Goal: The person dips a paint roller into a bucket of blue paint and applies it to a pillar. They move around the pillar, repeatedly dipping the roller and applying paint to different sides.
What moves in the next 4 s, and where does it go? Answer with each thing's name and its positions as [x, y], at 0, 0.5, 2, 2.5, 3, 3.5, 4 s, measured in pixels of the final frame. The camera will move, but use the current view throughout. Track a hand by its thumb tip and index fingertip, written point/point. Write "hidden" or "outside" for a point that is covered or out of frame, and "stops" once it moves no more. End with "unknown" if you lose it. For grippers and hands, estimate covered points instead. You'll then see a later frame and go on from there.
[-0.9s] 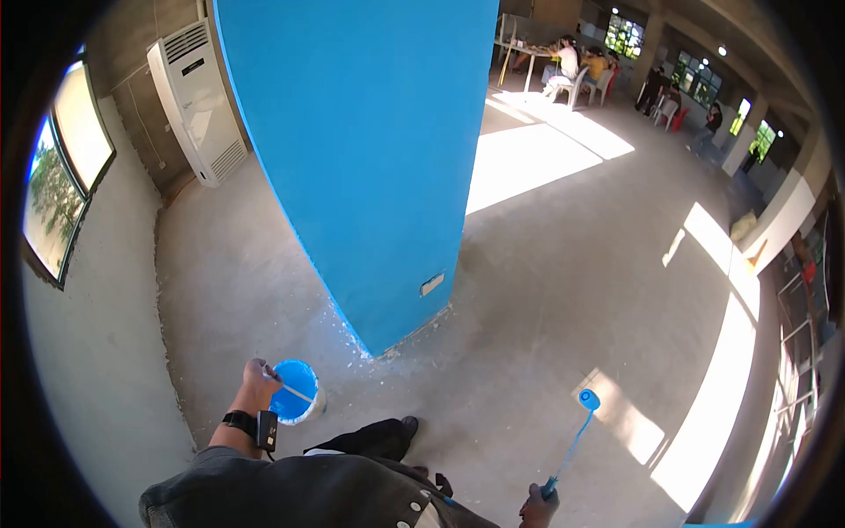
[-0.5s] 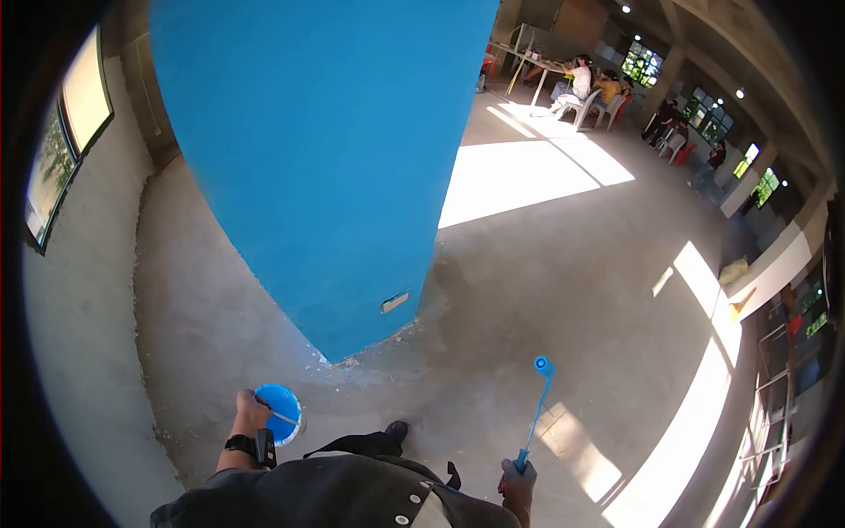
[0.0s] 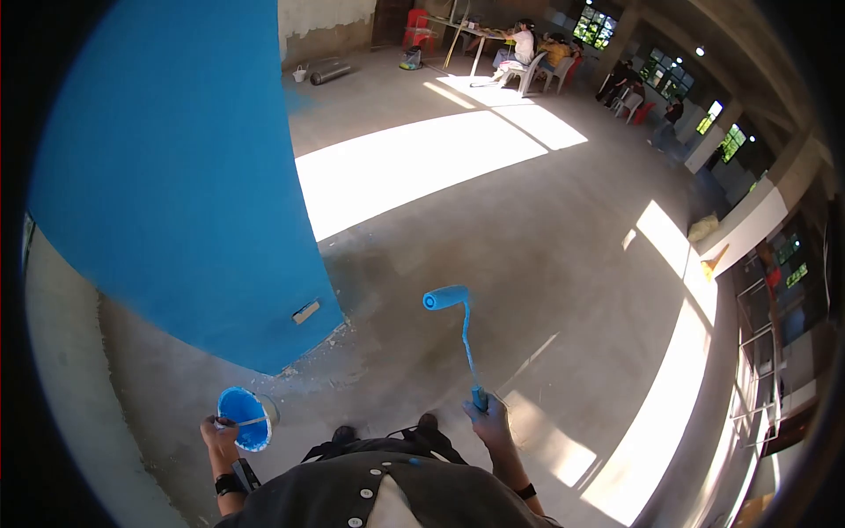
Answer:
white bucket of blue paint: [247, 418] [308, 445] [482, 394] [482, 381] [488, 344] [487, 359] [488, 353]
blue paint roller: [465, 330] [498, 292] [377, 188] [304, 178] [226, 85] [239, 64] [251, 65]
left hand: [210, 416]/[219, 419] [255, 441]/[265, 440] [481, 434]/[482, 428] [503, 404]/[505, 403] [512, 364]/[510, 378] [514, 384]/[512, 381] [503, 371]/[503, 386]
right hand: [466, 404]/[474, 407] [513, 351]/[514, 352] [426, 191]/[434, 198] [369, 184]/[371, 191] [292, 117]/[290, 125] [299, 97]/[294, 108] [311, 90]/[308, 100]

